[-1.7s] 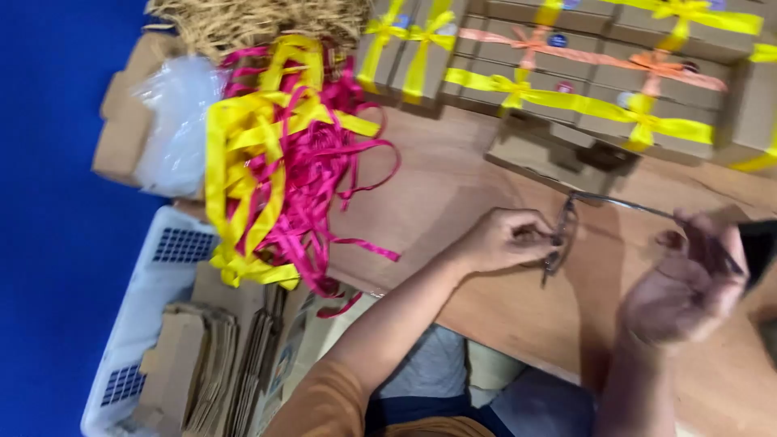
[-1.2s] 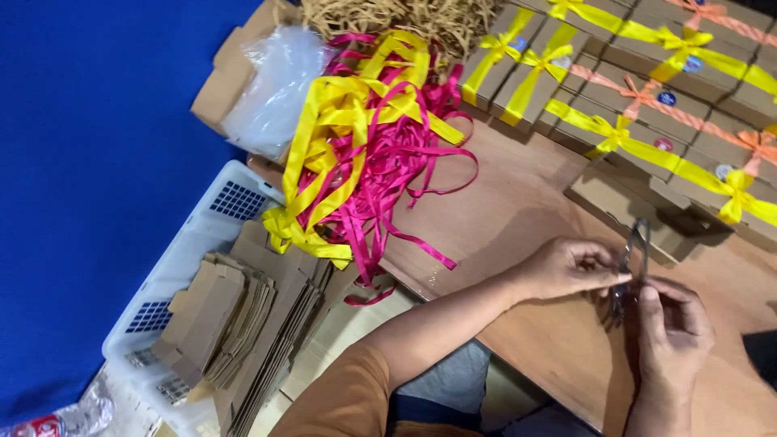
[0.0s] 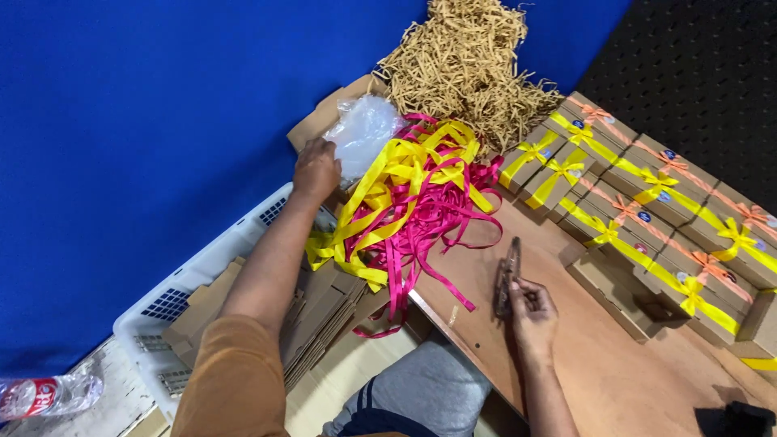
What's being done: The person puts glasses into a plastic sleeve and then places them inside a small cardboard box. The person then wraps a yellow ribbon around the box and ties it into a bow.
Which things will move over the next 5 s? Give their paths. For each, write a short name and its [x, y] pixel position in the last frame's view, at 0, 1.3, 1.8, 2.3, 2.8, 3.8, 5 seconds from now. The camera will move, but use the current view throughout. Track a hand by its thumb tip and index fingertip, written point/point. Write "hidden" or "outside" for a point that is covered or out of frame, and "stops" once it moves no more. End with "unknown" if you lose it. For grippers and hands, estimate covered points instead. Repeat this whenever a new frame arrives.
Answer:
dark-framed glasses: [506, 282] [476, 263] [551, 289] [604, 332] [569, 343] [582, 343] [596, 332]
clear plastic sleeve: hidden [445, 217] [526, 266] [561, 283] [552, 262] [564, 272] [590, 278]
left hand: [339, 161]/[334, 145] [443, 211]/[434, 211] [523, 267]/[516, 259] [566, 293]/[560, 295] [554, 279]/[551, 283] [563, 297]/[566, 296] [586, 297]/[582, 293]
right hand: [514, 286]/[517, 284] [473, 265]/[470, 257] [550, 298]/[549, 295] [602, 338]/[601, 332] [575, 354]/[572, 345] [581, 354]/[576, 348] [601, 339]/[593, 331]

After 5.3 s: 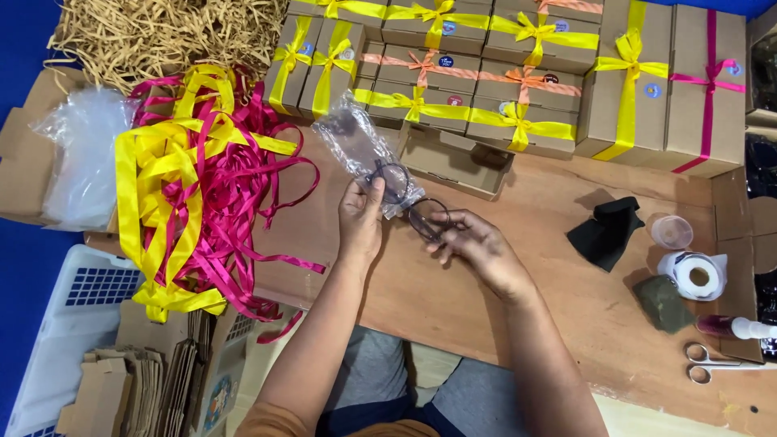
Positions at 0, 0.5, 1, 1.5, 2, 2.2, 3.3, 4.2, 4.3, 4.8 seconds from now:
dark-framed glasses: [409, 202] [408, 197] [418, 185] [434, 184] [434, 183] [434, 182] [426, 185] [435, 179] [443, 174] [450, 162]
clear plastic sleeve: [367, 155] [384, 164] [413, 173] [433, 178] [433, 175] [433, 173] [431, 182] [435, 176] [443, 173] [452, 161]
left hand: [379, 179]/[377, 179] [401, 191]/[395, 182] [434, 214]/[423, 201] [437, 222]/[426, 223] [438, 213]/[427, 217] [440, 216]/[429, 218] [395, 190]/[396, 184] [410, 188]/[410, 181] [415, 188]/[405, 174] [405, 169]/[402, 156]
right hand: [448, 236]/[433, 216] [434, 238]/[430, 219] [431, 232]/[439, 209] [434, 222]/[442, 231] [439, 224]/[440, 212] [441, 224]/[444, 213] [480, 200]/[496, 193] [474, 204]/[488, 188] [484, 200]/[493, 189] [489, 193]/[493, 183]

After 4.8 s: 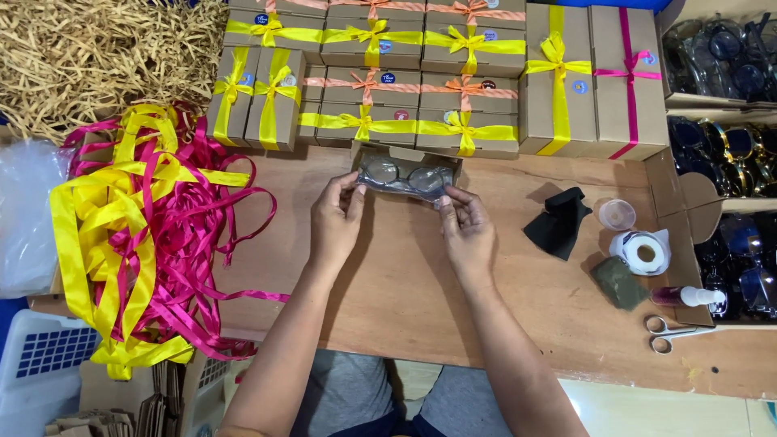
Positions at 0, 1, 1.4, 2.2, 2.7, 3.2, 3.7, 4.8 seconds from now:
dark-framed glasses: [404, 176] [407, 179] [406, 178] [407, 177] [406, 178] [408, 190] [407, 198] hidden
clear plastic sleeve: [406, 175] [409, 181] [407, 181] [409, 180] [407, 180] [408, 192] [408, 201] hidden
small cardboard box with red sticker: [407, 166] [407, 166] [407, 166] [393, 172] [389, 172] [387, 184] [387, 185] [377, 186]
left hand: [362, 188]/[357, 175] [365, 185]/[364, 185] [380, 196]/[371, 191] [380, 198]/[367, 191] [377, 199]/[358, 159] [384, 203]/[361, 172] [384, 205]/[359, 180] [398, 213]/[373, 182]
right hand: [445, 202]/[448, 191] [451, 198]/[455, 196] [448, 196]/[447, 194] [442, 202]/[443, 194] [454, 205]/[480, 171] [455, 200]/[477, 181] [454, 203]/[477, 183] [428, 211]/[449, 190]

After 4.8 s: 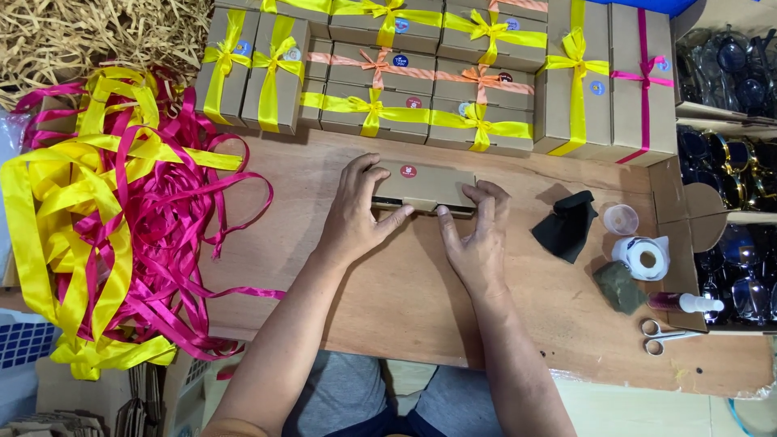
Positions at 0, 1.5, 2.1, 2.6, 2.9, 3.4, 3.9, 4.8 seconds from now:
left hand: [411, 210]/[387, 176] [410, 209]/[389, 177] [409, 207]/[387, 176] [408, 207]/[387, 176] [409, 207]/[388, 179] [411, 201]/[401, 191] [402, 200]/[395, 204] [381, 196]/[370, 181]
right hand: [443, 209]/[467, 188] [436, 207]/[435, 203] [435, 205]/[435, 201] [427, 210]/[434, 203] [425, 212]/[434, 206] [423, 216]/[420, 212] [464, 216]/[453, 211] [453, 214]/[494, 187]

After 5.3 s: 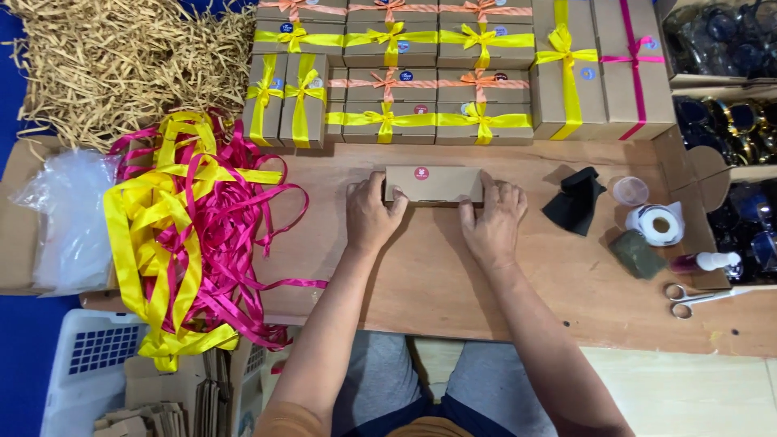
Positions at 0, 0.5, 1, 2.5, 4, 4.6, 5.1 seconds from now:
small cardboard box with red sticker: [433, 186] [435, 186] [434, 186] [435, 186] [422, 200] [417, 204] [416, 205]
left hand: [397, 192]/[387, 180] [395, 194]/[384, 180] [388, 193]/[386, 181] [390, 186]/[385, 179] [416, 216]/[401, 196] [392, 223]/[379, 205] [388, 225]/[371, 204]
right hand: [462, 201]/[483, 173] [471, 203]/[486, 178] [466, 203]/[485, 177] [465, 205]/[481, 179] [454, 205]/[450, 191] [454, 204]/[450, 193] [457, 197]/[457, 190]

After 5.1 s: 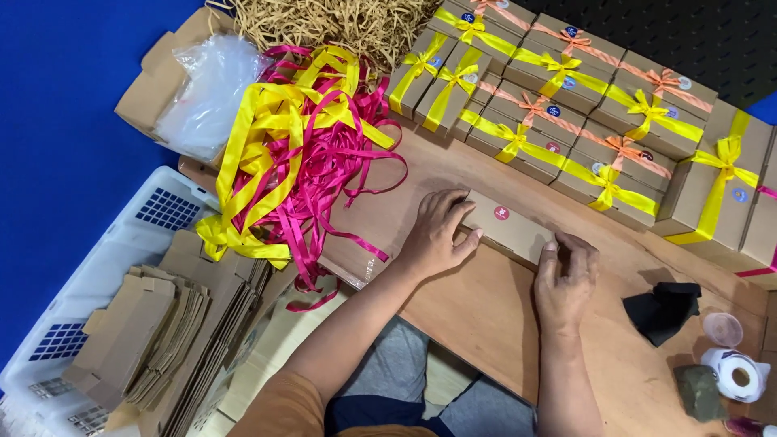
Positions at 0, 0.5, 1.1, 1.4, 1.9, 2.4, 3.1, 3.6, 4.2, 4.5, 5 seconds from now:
yellow satin ribbon: hidden hidden hidden hidden [368, 129] [367, 112] [399, 126] [482, 150] [542, 214] [526, 203] [521, 204]
left hand: [477, 234]/[475, 207] [478, 232]/[473, 205] [474, 227]/[466, 202] [457, 212]/[459, 194] [403, 191]/[408, 188] [370, 171]/[377, 171] [332, 99]/[348, 97] [310, 98]/[332, 96] [339, 104]/[339, 92] [438, 190]/[452, 165] [453, 186]/[454, 176]
right hand: [555, 242]/[560, 236] [557, 244]/[563, 237] [542, 240]/[546, 231] [465, 196]/[466, 189] [386, 147]/[384, 146] [385, 131]/[379, 126] [482, 150]/[472, 147] [686, 225]/[681, 202] [748, 288]/[768, 270] [686, 267]/[694, 253] [620, 243]/[628, 234]

